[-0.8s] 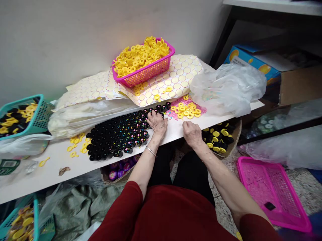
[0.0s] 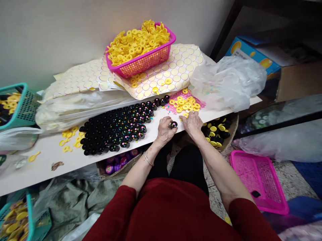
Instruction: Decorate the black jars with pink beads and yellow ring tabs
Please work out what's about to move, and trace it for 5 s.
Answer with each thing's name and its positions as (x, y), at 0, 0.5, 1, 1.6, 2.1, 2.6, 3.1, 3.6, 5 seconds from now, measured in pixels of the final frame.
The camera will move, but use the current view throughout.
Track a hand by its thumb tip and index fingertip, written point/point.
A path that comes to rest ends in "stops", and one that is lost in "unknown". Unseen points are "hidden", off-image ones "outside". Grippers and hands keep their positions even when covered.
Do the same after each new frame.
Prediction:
black jar with pink beads: (173, 125) (175, 125) (172, 125) (169, 126) (171, 127) (172, 129) (172, 131) (174, 129) (184, 153)
yellow ring tab: (185, 115) (183, 115) (178, 116) (172, 124) (174, 125) (173, 126) (173, 127) (174, 126) (186, 151)
left hand: (176, 128)/(174, 123) (177, 128)/(176, 123) (175, 127)/(174, 123) (172, 127)/(174, 123) (172, 121)/(175, 124) (172, 121)/(173, 123) (172, 119)/(173, 125) (171, 118)/(173, 125) (186, 157)/(186, 157)
right hand: (182, 115)/(188, 115) (178, 116)/(186, 115) (177, 118)/(177, 116) (173, 126)/(170, 126) (173, 122)/(173, 120) (171, 118)/(172, 122) (171, 118)/(173, 124) (173, 118)/(174, 123) (185, 164)/(180, 147)

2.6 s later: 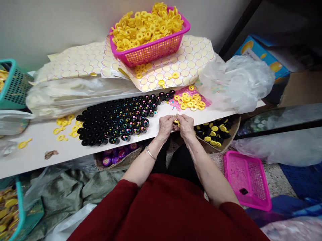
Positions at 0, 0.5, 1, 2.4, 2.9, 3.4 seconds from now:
black jar with pink beads: (176, 125) (176, 127) (177, 125) (188, 150) (183, 150) (177, 150)
yellow ring tab: (177, 122) (177, 123) (178, 122) (189, 148) (186, 149) (182, 151)
left hand: (176, 117)/(177, 119) (176, 115)/(176, 121) (175, 114)/(176, 121) (189, 154)/(189, 154) (187, 140)/(185, 138) (194, 155)/(187, 146)
right hand: (176, 114)/(176, 118) (176, 114)/(177, 120) (178, 113)/(178, 119) (188, 161)/(183, 144) unknown

